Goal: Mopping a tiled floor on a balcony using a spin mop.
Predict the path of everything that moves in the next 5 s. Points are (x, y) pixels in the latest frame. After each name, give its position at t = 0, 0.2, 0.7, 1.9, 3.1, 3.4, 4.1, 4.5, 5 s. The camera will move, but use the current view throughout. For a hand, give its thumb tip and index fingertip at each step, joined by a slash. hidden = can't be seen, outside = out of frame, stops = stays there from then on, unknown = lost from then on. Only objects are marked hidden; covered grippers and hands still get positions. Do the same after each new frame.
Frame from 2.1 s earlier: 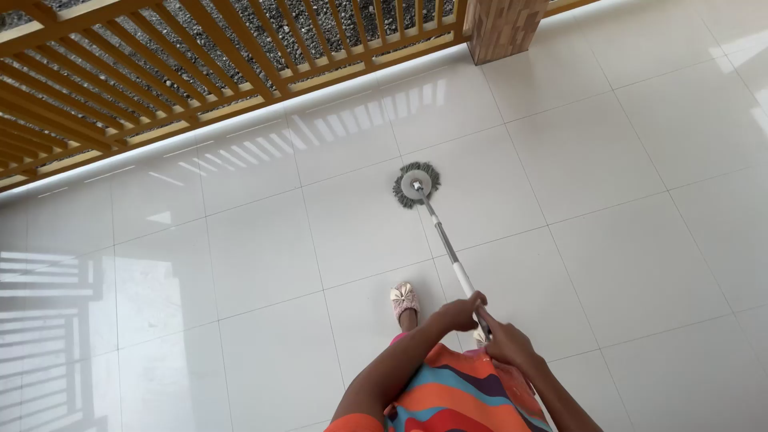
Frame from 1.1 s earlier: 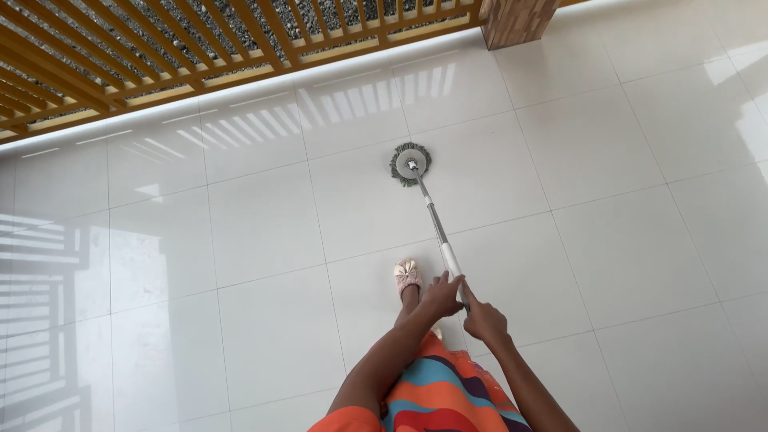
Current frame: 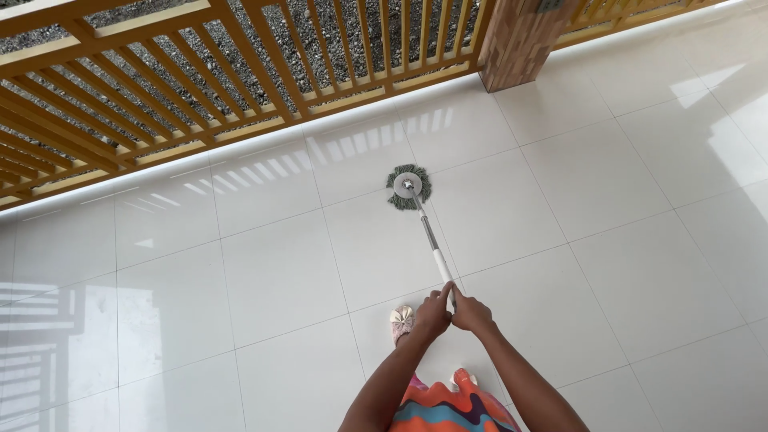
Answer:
spin mop with grey-green head: (427, 228) (419, 230) (458, 335) (465, 365) (459, 378) (439, 352) (373, 280) (358, 270) (356, 337)
left hand: (448, 314)/(451, 281) (436, 325)/(441, 290) outside outside outside outside (388, 384)/(401, 355) (360, 361)/(374, 324) outside
right hand: (453, 317)/(453, 285) (437, 329)/(443, 295) outside outside outside outside (364, 404)/(379, 361) (341, 373)/(358, 339) outside

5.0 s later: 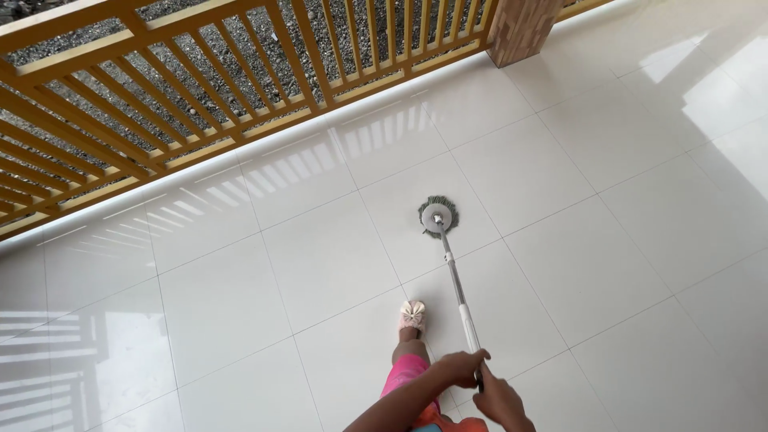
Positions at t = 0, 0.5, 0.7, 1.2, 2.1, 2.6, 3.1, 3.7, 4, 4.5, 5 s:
spin mop with grey-green head: (452, 269) (441, 267) (433, 220) (441, 228) (438, 191) (453, 213) (473, 268) (460, 200) (455, 199) (462, 160) (518, 260)
left hand: (476, 383)/(489, 358) (456, 372)/(472, 354) (438, 304)/(448, 273) (443, 315)/(466, 295) (441, 272)/(453, 244) (470, 310)/(475, 287) (481, 386)/(500, 357) (460, 296)/(475, 285) (471, 296)/(481, 290) (479, 241)/(483, 215) (543, 380)/(548, 343)
right hand: (482, 397)/(478, 370) (460, 369)/(471, 351) (447, 317)/(451, 282) (464, 333)/(462, 299) (451, 278)/(455, 247) (484, 325)/(478, 288) (476, 379)/(491, 356) (459, 300)/(467, 285) (476, 269)/(466, 294) (475, 242)/(484, 220) (533, 378)/(545, 345)

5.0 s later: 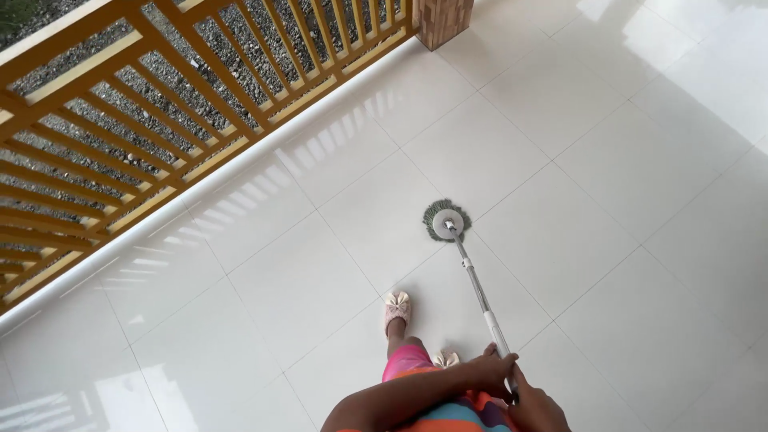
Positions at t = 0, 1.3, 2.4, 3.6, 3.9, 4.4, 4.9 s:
spin mop with grey-green head: (470, 272) (406, 233) (438, 308) (427, 199) (434, 197) (492, 291) (448, 265)
left hand: (513, 396)/(515, 349) (441, 320)/(440, 284) (518, 386)/(510, 345) (461, 292)/(456, 255) (477, 290)/(471, 252) (581, 369)/(571, 337) (526, 338)/(521, 313)
right hand: (503, 397)/(511, 356) (450, 329)/(442, 289) (535, 398)/(512, 363) (464, 292)/(458, 261) (479, 286)/(470, 256) (632, 400)/(586, 350) (538, 347)/(517, 318)

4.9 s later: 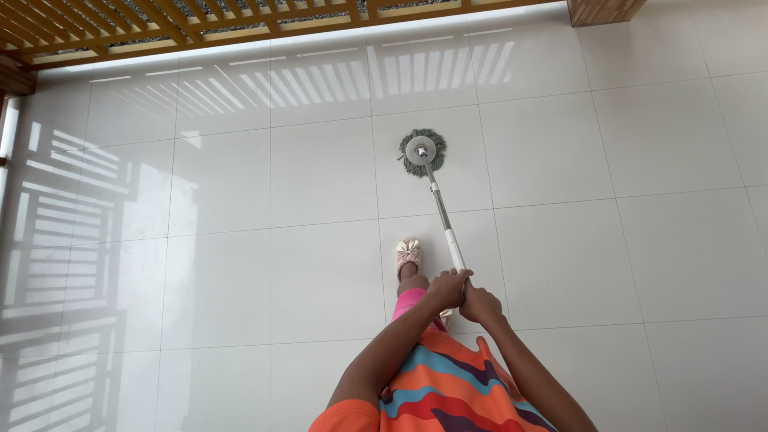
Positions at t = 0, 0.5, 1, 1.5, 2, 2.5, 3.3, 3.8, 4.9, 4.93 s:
spin mop with grey-green head: (438, 198) (466, 217) (448, 152) (430, 237) (380, 146) (378, 161) (372, 172) (350, 233) (309, 138) (308, 133)
left hand: (462, 295)/(473, 275) (483, 327)/(501, 300) (447, 243)/(456, 217) (471, 335)/(481, 304) (402, 238)/(406, 207) (399, 262)/(415, 234) (386, 260)/(401, 238) (375, 321)/(390, 295) (319, 222)/(330, 193) (315, 217)/(326, 188)
right hand: (466, 306)/(466, 276) (486, 333)/(492, 302) (450, 245)/(457, 213) (483, 364)/(478, 315) (401, 240)/(407, 209) (375, 254)/(394, 226) (375, 279)/(383, 245) (374, 341)/(375, 298) (312, 223)/(326, 198) (310, 217)/(325, 192)

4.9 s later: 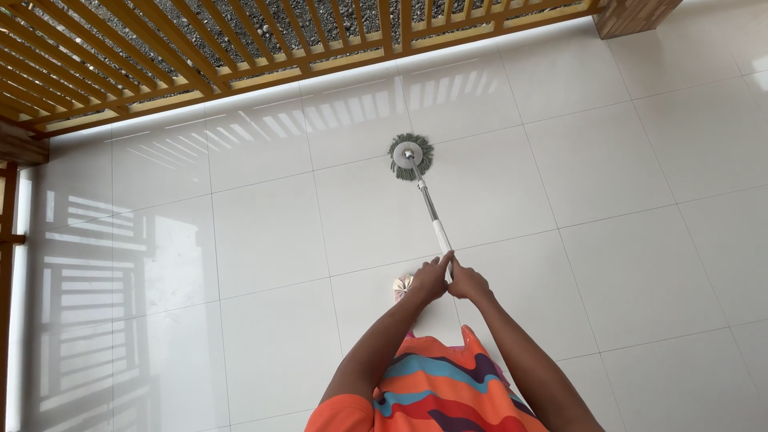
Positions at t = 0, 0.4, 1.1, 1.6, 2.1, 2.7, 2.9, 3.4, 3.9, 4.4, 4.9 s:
spin mop with grey-green head: (426, 196) (432, 208) (445, 175) (464, 275) (460, 295) (465, 331) (455, 310) (418, 215) (444, 301) (424, 274) (409, 245)
left hand: (447, 284)/(452, 251) (464, 310)/(468, 279) (438, 272)/(451, 241) (489, 384)/(509, 355) (494, 399)/(508, 372) (500, 428)/(517, 399) (489, 411)/(507, 382) (449, 321)/(452, 281) (470, 404)/(498, 375) (456, 367)/(479, 338) (438, 333)/(444, 297)
right hand: (448, 287)/(451, 256) (458, 319)/(464, 284) (454, 270)/(457, 237) (516, 413)/(505, 363) (511, 424)/(501, 377) outside/(519, 416) outside/(509, 401) (448, 312)/(449, 280) outside/(504, 396) (493, 397)/(476, 347) (456, 341)/(446, 301)

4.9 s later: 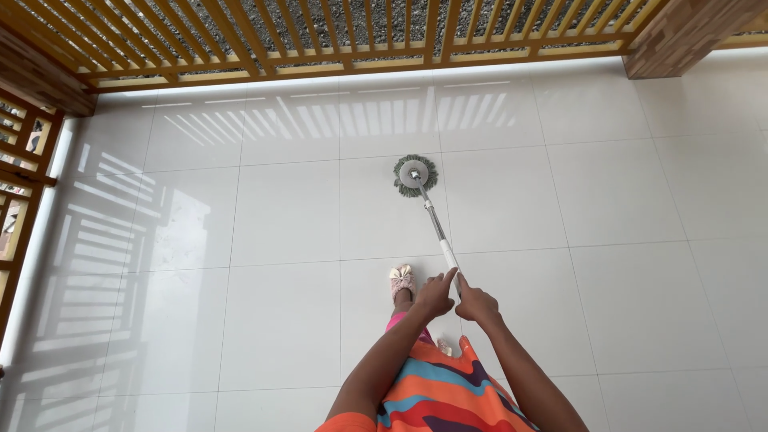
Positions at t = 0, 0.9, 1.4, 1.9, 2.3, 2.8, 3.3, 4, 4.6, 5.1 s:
spin mop with grey-green head: (432, 215) (442, 199) (422, 164) (411, 164) (422, 226) (417, 283) (415, 272) (432, 233) (417, 279) (408, 243)
left hand: (449, 302)/(458, 269) (454, 291)/(460, 262) (418, 254)/(438, 237) (409, 243)/(419, 219) (434, 328)/(452, 302) (431, 377)/(452, 350) (443, 385)/(454, 344) (434, 334)/(453, 309) (441, 394)/(457, 361) (440, 342)/(453, 313)
right hand: (466, 308)/(460, 273) (455, 297)/(458, 263) (421, 260)/(431, 235) (404, 246)/(414, 218) (448, 340)/(445, 306) (447, 407)/(447, 361) (453, 392)/(449, 349) (429, 341)/(437, 310) (440, 397)/(448, 362) (454, 359)/(445, 317)

